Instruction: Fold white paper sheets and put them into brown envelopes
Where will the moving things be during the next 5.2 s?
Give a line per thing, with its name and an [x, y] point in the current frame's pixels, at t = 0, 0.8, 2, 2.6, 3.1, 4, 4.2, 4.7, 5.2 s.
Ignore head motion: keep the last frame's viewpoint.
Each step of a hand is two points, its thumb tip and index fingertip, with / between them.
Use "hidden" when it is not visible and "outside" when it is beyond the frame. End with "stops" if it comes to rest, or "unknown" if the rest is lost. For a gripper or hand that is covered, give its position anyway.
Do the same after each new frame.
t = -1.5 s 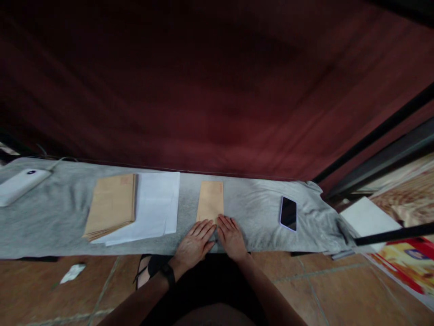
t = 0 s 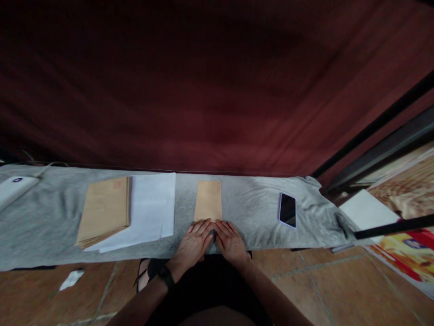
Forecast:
brown envelope: [208, 202] [208, 202] [208, 202] [208, 204] [207, 204] [211, 206] [217, 206] [243, 198] [243, 202]
left hand: [211, 237]/[215, 225] [219, 202]/[220, 192] [205, 235]/[204, 222] [197, 223]/[196, 220] [198, 223]/[196, 227] [206, 224]/[199, 225] [210, 227]/[205, 226] [202, 224]/[204, 222] [197, 229]/[202, 224]
right hand: [218, 238]/[213, 226] [218, 237]/[213, 226] [218, 238]/[212, 228] [219, 238]/[211, 228] [219, 238]/[211, 228] [225, 225]/[222, 219] [228, 224]/[226, 222] [252, 216]/[255, 218] [253, 219]/[255, 216]

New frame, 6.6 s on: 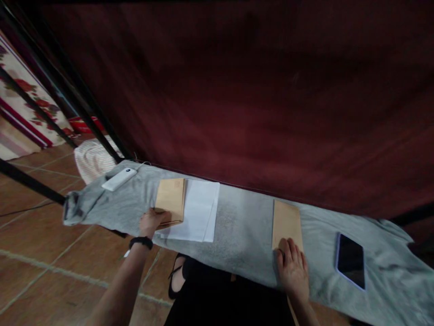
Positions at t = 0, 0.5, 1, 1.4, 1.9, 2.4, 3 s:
white paper sheet: [194, 210] [194, 210] [194, 210] [194, 210] [187, 208] [186, 206] [240, 222]

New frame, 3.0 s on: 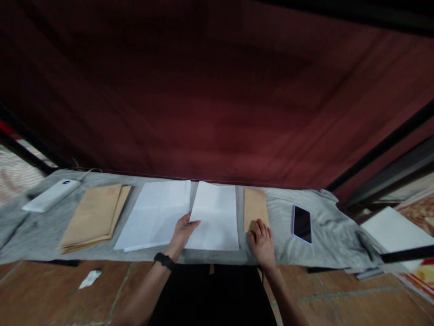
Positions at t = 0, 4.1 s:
right hand: [252, 233]/[254, 222] [225, 229]/[224, 217]

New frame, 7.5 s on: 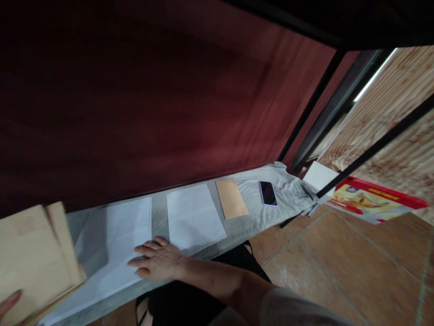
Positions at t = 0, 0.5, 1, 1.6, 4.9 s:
right hand: [135, 274]/[130, 264] [136, 274]/[129, 266] [151, 282]/[141, 274] [216, 227]/[213, 217] unknown

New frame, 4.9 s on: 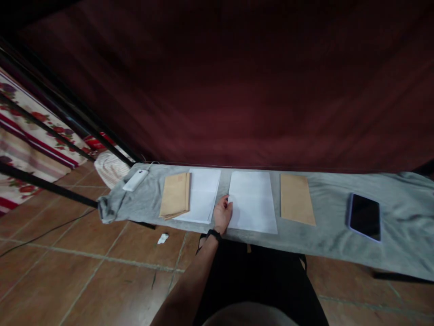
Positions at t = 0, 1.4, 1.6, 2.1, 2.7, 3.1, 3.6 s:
left hand: [230, 203]/[229, 197] [230, 201]/[229, 195] [230, 200]/[229, 196] [230, 200]/[228, 195] [229, 200]/[229, 196] [248, 200]/[249, 191] [247, 202]/[246, 192]

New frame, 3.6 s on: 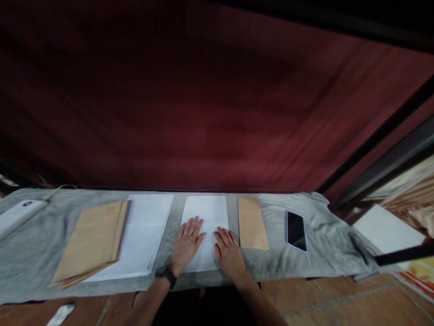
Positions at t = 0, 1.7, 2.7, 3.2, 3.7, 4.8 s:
white paper sheet: [204, 231] [204, 231] [204, 231] [204, 231] [204, 231] [201, 246]
right hand: [215, 247]/[213, 234] [216, 260]/[212, 246] [211, 242]/[210, 229] [221, 246]/[220, 231] [219, 272]/[218, 251] [228, 274]/[217, 269]

